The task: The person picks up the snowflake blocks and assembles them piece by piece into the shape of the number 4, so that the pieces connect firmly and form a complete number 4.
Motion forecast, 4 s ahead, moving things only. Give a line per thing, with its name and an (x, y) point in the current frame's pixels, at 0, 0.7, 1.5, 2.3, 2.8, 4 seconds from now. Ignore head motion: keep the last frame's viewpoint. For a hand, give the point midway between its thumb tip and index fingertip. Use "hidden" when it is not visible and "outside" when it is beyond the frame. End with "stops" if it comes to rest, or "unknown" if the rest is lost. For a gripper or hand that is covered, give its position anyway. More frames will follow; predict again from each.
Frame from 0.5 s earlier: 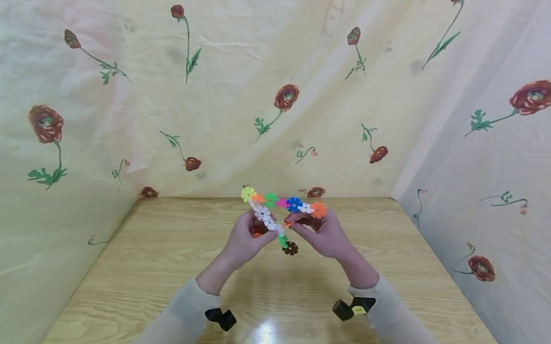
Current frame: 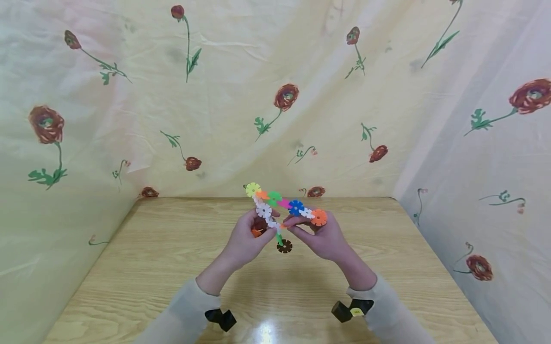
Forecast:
right hand: (296, 228) (295, 231) (296, 230) (297, 230) (300, 231) (280, 233)

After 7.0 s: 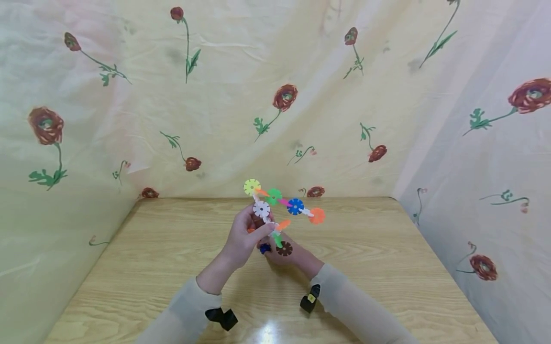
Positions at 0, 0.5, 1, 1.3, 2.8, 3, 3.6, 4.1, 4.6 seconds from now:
multicolored snowflake block assembly: (276, 209) (275, 209) (274, 207) (274, 207) (276, 215) (276, 216) (276, 219) (282, 213) (289, 230)
orange snowflake block: (283, 225) (282, 224) (282, 222) (281, 222) (282, 228) (282, 230) (284, 235) (291, 223) (301, 233)
dark blue snowflake block: (265, 248) (274, 244) (290, 214) (291, 216) (291, 221) (291, 223) (292, 229) (298, 215) (301, 220)
left hand: (282, 221) (281, 220) (281, 220) (281, 220) (289, 230) (289, 233) (290, 238) (286, 220) (287, 226)
right hand: (270, 248) (281, 246) (298, 213) (301, 213) (302, 223) (302, 226) (301, 230) (308, 212) (313, 210)

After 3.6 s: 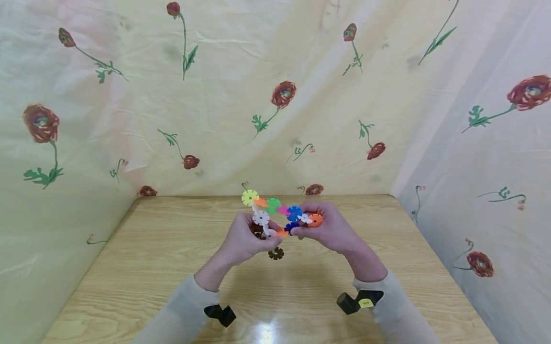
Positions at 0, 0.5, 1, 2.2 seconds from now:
multicolored snowflake block assembly: (275, 217) (281, 211) (288, 228) hidden
orange snowflake block: (282, 233) (290, 221) (300, 231) hidden
dark blue snowflake block: (291, 226) (297, 212) (300, 218) hidden
left hand: (289, 236) (284, 218) (286, 224) unknown
right hand: (300, 228) (307, 210) (312, 208) unknown

